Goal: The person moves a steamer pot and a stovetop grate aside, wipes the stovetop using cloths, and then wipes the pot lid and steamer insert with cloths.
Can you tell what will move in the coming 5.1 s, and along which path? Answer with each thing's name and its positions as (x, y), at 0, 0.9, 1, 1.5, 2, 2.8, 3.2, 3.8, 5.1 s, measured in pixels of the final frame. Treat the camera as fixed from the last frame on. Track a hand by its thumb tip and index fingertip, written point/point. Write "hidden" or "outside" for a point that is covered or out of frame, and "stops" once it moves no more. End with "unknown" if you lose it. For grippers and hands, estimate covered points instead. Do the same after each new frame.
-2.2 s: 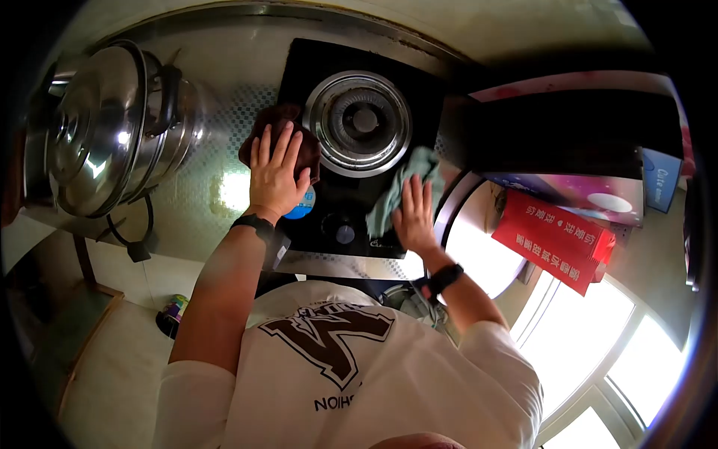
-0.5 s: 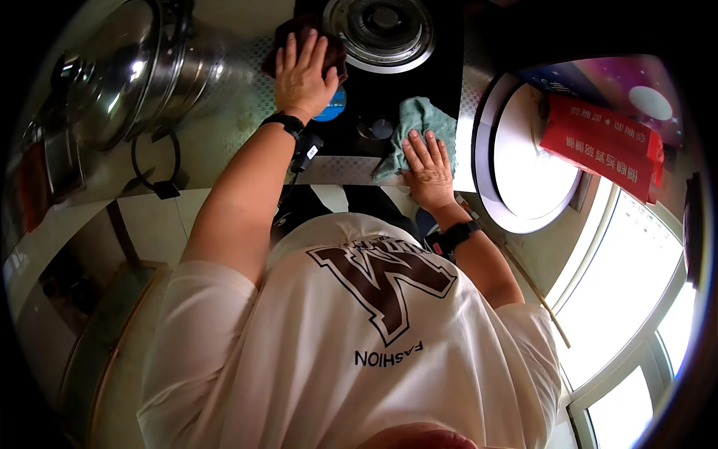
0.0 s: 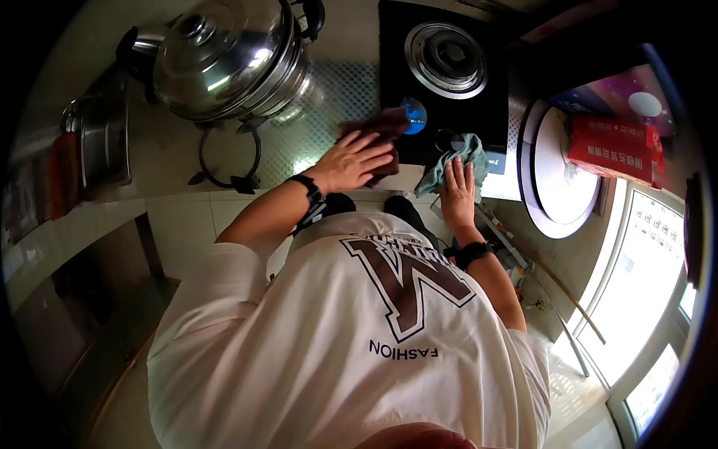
dark brown cloth: (377, 144) (267, 151) (257, 151) (197, 129) (215, 34) (360, 62) (454, 108) (479, 119) (536, 115)
green cloth: (460, 161) (423, 173) (421, 173) (427, 179) (441, 169) (504, 162) (554, 155) (566, 145) (569, 155)
domed steel pot lid: (215, 51) (215, 51) (215, 51) (215, 51) (227, 45) (408, 72) (467, 116) (487, 105) (476, 103)
left hand: (371, 176)/(390, 156) (265, 167)/(275, 150) (253, 165)/(262, 147) (177, 125)/(188, 116) (211, 34)/(202, 5) (340, 70)/(330, 39) (437, 155)/(424, 108) (428, 123)/(421, 114) (498, 206)/(513, 187)
right hand: (442, 187)/(449, 161) (417, 202)/(409, 177) (416, 203)/(409, 177) (433, 188)/(433, 178) (472, 191)/(464, 163) (493, 167)/(475, 110) (558, 150)/(537, 118) (570, 144)/(549, 115) (573, 154)/(558, 130)

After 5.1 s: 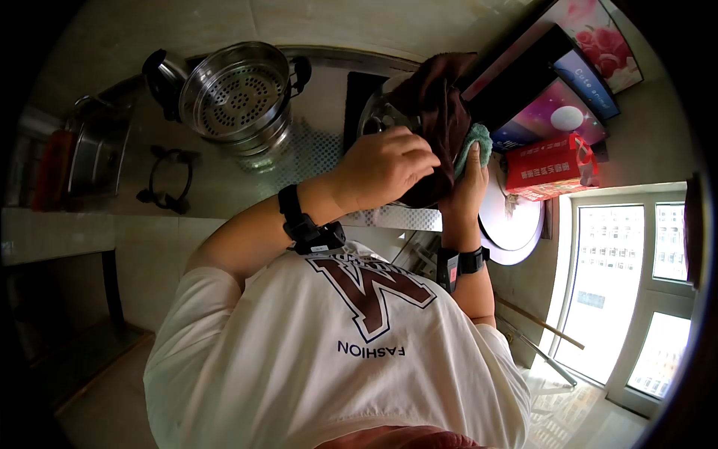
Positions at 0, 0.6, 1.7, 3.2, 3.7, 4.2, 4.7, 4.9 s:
dark brown cloth: (438, 112) (414, 88) (405, 162) (338, 162) (324, 157) (320, 161) (305, 162) (350, 135)
green cloth: (476, 144) (472, 142) (517, 155) (511, 183) (505, 182) (502, 186) (500, 185) (497, 182)
domed steel pot lid: (409, 129) (394, 130) (438, 108) (448, 163) (443, 165) (441, 168) (438, 169) (435, 161)
left hand: (426, 178)/(433, 162) (455, 178)/(468, 138) (446, 201)/(455, 141) (331, 147)/(343, 150) (318, 157)/(317, 147) (317, 157)/(321, 142) (299, 143)/(307, 128) (341, 146)/(367, 113)
right hand: (478, 140)/(465, 130) (439, 142)/(436, 132) (523, 156)/(498, 122) (513, 185)/(503, 166) (506, 183)/(495, 167) (506, 186)/(490, 168) (502, 184)/(489, 167) (502, 178)/(485, 160)

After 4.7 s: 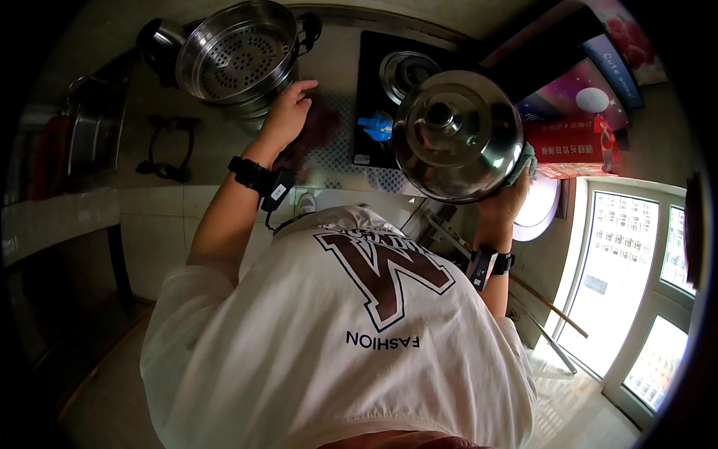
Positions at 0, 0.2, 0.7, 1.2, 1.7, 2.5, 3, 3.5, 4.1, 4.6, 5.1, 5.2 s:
dark brown cloth: (314, 123) (367, 94) (413, 94) (424, 84) (403, 87) (445, 79) (457, 122) (429, 107) (357, 85) (381, 89) (399, 75) (392, 53)
green cloth: (525, 161) (523, 157) (524, 149) (541, 140) (522, 113) (506, 99) (506, 117) (569, 126) (546, 120) (523, 138) (506, 131) (492, 133)
domed steel pot lid: (458, 136) (456, 127) (458, 110) (475, 88) (446, 83) (434, 85) (439, 97) (497, 43) (420, 78) (447, 87) (418, 97) (405, 88)
left hand: (308, 104)/(316, 87) (357, 107)/(387, 70) (432, 117)/(430, 55) (434, 83)/(428, 48) (410, 76)/(403, 50) (462, 78)/(467, 29) (471, 120)/(498, 75) (464, 115)/(441, 53) (341, 61)/(354, 51) (366, 58)/(373, 50) (412, 109)/(403, 59) (422, 85)/(410, 34)
right hand: (528, 160)/(515, 141) (529, 154)/(511, 132) (530, 145)/(502, 115) (545, 145)/(526, 110) (524, 117)/(502, 89) (492, 100)/(482, 83) (487, 114)/(478, 99) (593, 119)/(569, 73) (581, 120)/(564, 103) (488, 137)/(488, 123) (474, 136)/(478, 115) (457, 140)/(465, 120)

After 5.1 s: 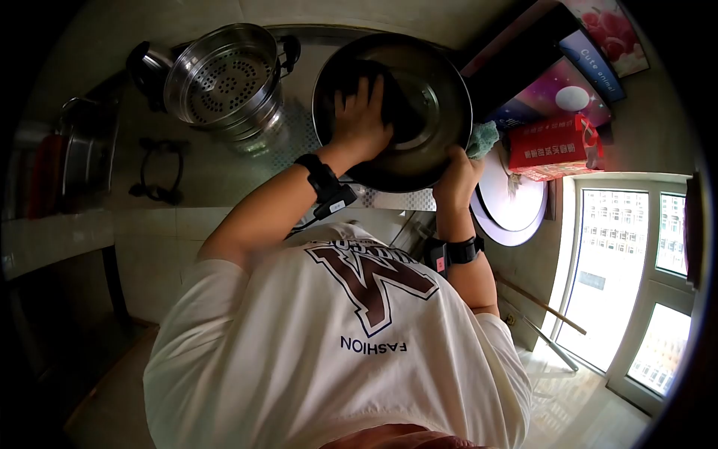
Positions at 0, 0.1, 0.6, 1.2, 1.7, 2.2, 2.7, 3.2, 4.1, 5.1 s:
dark brown cloth: (376, 92) (368, 71) (359, 66) (368, 107) (361, 110) (364, 84) (381, 123) (387, 142) (414, 165) (365, 112)
green cloth: (482, 139) (469, 142) (507, 143) (525, 126) (506, 147) (522, 131) (524, 144) (507, 168) (504, 140) (504, 165)
domed steel pot lid: (395, 112) (381, 105) (419, 102) (423, 87) (426, 85) (432, 87) (436, 92) (442, 100) (414, 100) (432, 114)
left hand: (390, 125)/(379, 76) (398, 100)/(384, 51) (345, 95)/(359, 71) (360, 141)/(373, 132) (368, 141)/(371, 138) (360, 118)/(374, 113) (373, 143)/(380, 138) (387, 154)/(392, 151) (399, 177)/(409, 172) (362, 141)/(357, 145)
right hand: (452, 146)/(455, 125) (435, 152)/(441, 131) (477, 149)/(484, 126) (489, 125)/(499, 103) (510, 152)/(488, 122) (495, 140)/(489, 121) (493, 143)/(486, 119) (481, 155)/(477, 133) (479, 139)/(466, 116) (485, 154)/(472, 135)

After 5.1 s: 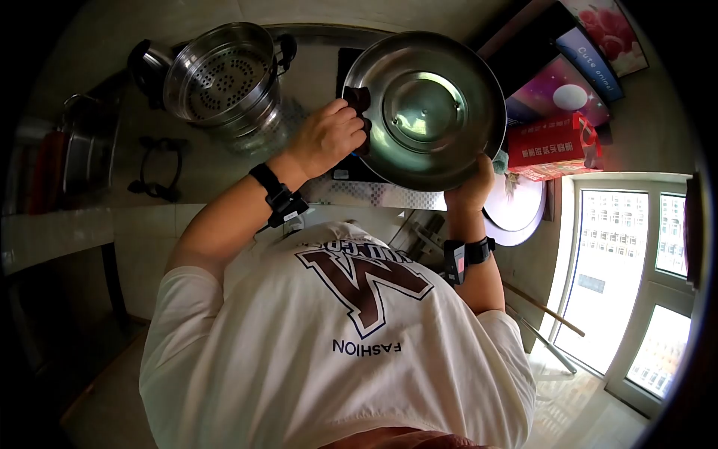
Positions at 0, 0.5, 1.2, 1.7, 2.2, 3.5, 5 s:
dark brown cloth: (358, 108) (376, 139) (375, 84) (378, 62) (369, 84) (363, 122) (361, 130)
green cloth: (499, 162) (497, 150) (467, 129) (462, 126) (510, 120) (508, 122) (502, 130)
domed steel pot lid: (425, 110) (421, 106) (378, 101) (369, 105) (418, 105) (421, 93) (419, 103)
left hand: (354, 137)/(350, 140) (368, 166)/(378, 161) (377, 111)/(381, 81) (384, 91)/(386, 61) (342, 109)/(353, 90) (351, 127)/(357, 122) (355, 136)/(352, 137)
right hand: (479, 150)/(466, 131) (470, 145)/(462, 137) (434, 141)/(436, 119) (428, 142)/(432, 113) (480, 127)/(487, 105) (486, 129)/(473, 110) (480, 134)/(464, 116)

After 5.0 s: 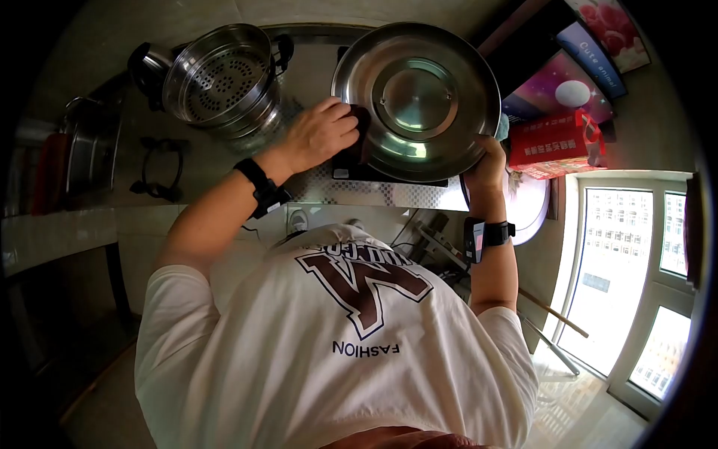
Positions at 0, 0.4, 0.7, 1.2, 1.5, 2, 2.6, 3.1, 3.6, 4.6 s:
dark brown cloth: (357, 129) (412, 166) (383, 152) (343, 85) (300, 87) (286, 92) (393, 110) (420, 182) (296, 156) (342, 182)
green cloth: (501, 127) (474, 140) (495, 149) (505, 146) (502, 148) (504, 152) (469, 135) (483, 145) (521, 215) (517, 186)
domed steel pot lid: (416, 101) (394, 101) (421, 96) (422, 102) (415, 108) (422, 117) (377, 121) (401, 103) (492, 164) (481, 147)
left hand: (351, 135)/(348, 136) (388, 176)/(393, 172) (372, 158)/(377, 151) (324, 97)/(338, 78) (268, 84)/(306, 58) (263, 59)/(287, 60) (400, 130)/(413, 100) (407, 201)/(417, 182) (272, 157)/(283, 142) (322, 183)/(326, 170)
right hand: (479, 131)/(463, 113) (454, 140)/(442, 120) (465, 139)/(453, 119) (478, 144)/(472, 130) (474, 146)/(466, 132) (475, 149)/(479, 134) (439, 144)/(444, 124) (457, 138)/(464, 130) (508, 198)/(509, 199) (507, 173)/(512, 172)

